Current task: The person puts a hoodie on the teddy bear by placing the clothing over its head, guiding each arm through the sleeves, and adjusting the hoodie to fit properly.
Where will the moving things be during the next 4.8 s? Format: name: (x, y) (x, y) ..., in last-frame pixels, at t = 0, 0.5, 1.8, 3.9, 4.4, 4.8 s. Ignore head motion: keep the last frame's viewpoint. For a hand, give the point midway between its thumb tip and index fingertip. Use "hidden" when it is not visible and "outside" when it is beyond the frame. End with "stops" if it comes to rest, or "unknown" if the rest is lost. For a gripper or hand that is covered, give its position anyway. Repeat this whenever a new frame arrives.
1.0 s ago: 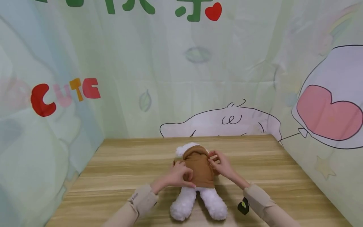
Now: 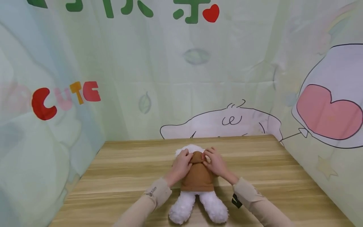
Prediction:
white teddy bear: (197, 183) (195, 185) (196, 193) (204, 175) (201, 180) (197, 181)
small brown hoodie: (197, 174) (195, 175) (196, 186) (198, 174) (198, 173) (195, 173)
left hand: (185, 159) (179, 158) (183, 168) (187, 168) (183, 172) (184, 170)
right hand: (196, 158) (194, 159) (198, 168) (196, 163) (210, 168) (203, 178)

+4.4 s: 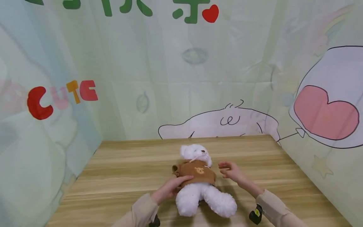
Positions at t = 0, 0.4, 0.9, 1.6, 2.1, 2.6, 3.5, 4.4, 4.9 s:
small brown hoodie: (197, 173) (194, 173) (193, 174) (197, 174) (197, 177) (199, 178) (200, 180) (198, 178) (197, 175)
left hand: (182, 172) (183, 170) (186, 172) (192, 176) (191, 180) (195, 186) (189, 191) (191, 187) (192, 183)
right hand: (209, 168) (202, 178) (200, 172) (204, 175) (203, 181) (205, 183) (213, 176) (207, 173) (210, 165)

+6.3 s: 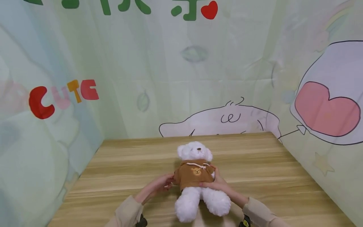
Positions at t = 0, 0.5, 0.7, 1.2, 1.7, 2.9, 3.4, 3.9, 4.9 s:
white teddy bear: (198, 180) (198, 180) (197, 181) (198, 177) (198, 176) (195, 177) (196, 175) stops
left hand: (172, 177) (170, 184) (172, 184) (172, 170) (163, 167) (172, 172) (169, 164) (165, 165) (173, 163)
right hand: (198, 173) (198, 174) (197, 174) (198, 171) (199, 168) (195, 168) (197, 166) (205, 162) (203, 161)

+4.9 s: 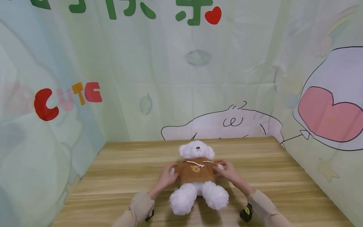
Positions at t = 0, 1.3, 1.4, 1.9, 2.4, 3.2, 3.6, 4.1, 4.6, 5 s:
white teddy bear: (197, 177) (202, 179) (202, 180) (199, 177) (198, 177) (197, 177) (195, 180) (197, 182) (199, 185) (201, 186)
small brown hoodie: (196, 170) (200, 171) (200, 172) (197, 170) (198, 170) (197, 169) (194, 173) (196, 175) (197, 180) (199, 181)
left hand: (176, 166) (182, 181) (181, 182) (180, 173) (185, 162) (180, 156) (181, 163) (180, 152) (183, 153) (183, 152)
right hand: (205, 165) (200, 176) (201, 176) (202, 166) (202, 162) (202, 158) (199, 162) stops

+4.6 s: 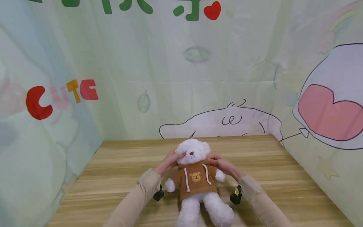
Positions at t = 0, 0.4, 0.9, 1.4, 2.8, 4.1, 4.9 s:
white teddy bear: (197, 185) (199, 185) (198, 183) (197, 179) (195, 175) (196, 174) (198, 172)
small brown hoodie: (196, 179) (197, 181) (196, 177) (195, 170) (192, 167) (194, 166) (196, 165)
left hand: (181, 152) (181, 151) (178, 158) (173, 161) (171, 166) (171, 163) (172, 162)
right hand: (200, 161) (198, 160) (197, 165) (202, 163) (200, 167) (208, 160) (209, 160)

